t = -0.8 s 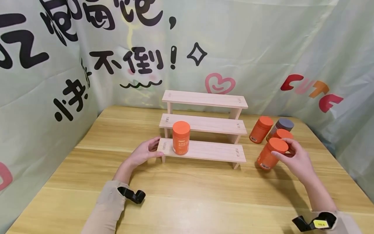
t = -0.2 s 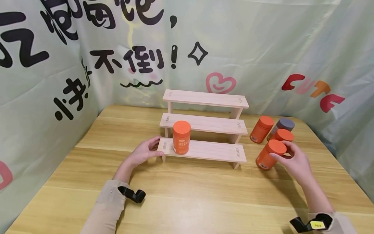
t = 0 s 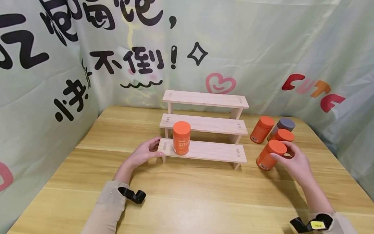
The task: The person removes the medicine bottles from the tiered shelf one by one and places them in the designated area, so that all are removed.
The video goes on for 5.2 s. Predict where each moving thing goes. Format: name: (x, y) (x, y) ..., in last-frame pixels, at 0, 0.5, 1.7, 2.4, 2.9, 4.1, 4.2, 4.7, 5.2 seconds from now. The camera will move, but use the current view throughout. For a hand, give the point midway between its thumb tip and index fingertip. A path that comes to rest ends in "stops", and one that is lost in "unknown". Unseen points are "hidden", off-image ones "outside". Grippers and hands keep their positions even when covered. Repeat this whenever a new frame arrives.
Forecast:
orange medicine bottle: (182, 138) (182, 138) (182, 138) (182, 138) (182, 138) (181, 139) (183, 139) (195, 141) (214, 147)
right hand: (281, 148) (282, 148) (278, 123) (223, 118) (197, 130) (184, 137) (185, 137) (197, 140) (217, 145)

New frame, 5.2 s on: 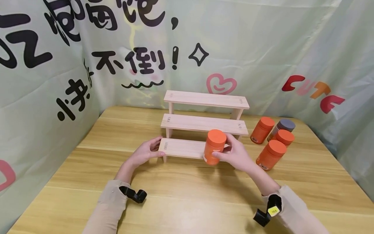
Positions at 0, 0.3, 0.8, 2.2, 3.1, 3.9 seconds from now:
orange medicine bottle: (214, 147) (230, 147) (263, 141) (317, 144) (302, 159) hidden
right hand: (218, 145) (233, 145) (267, 140) (323, 141) (308, 159) unknown

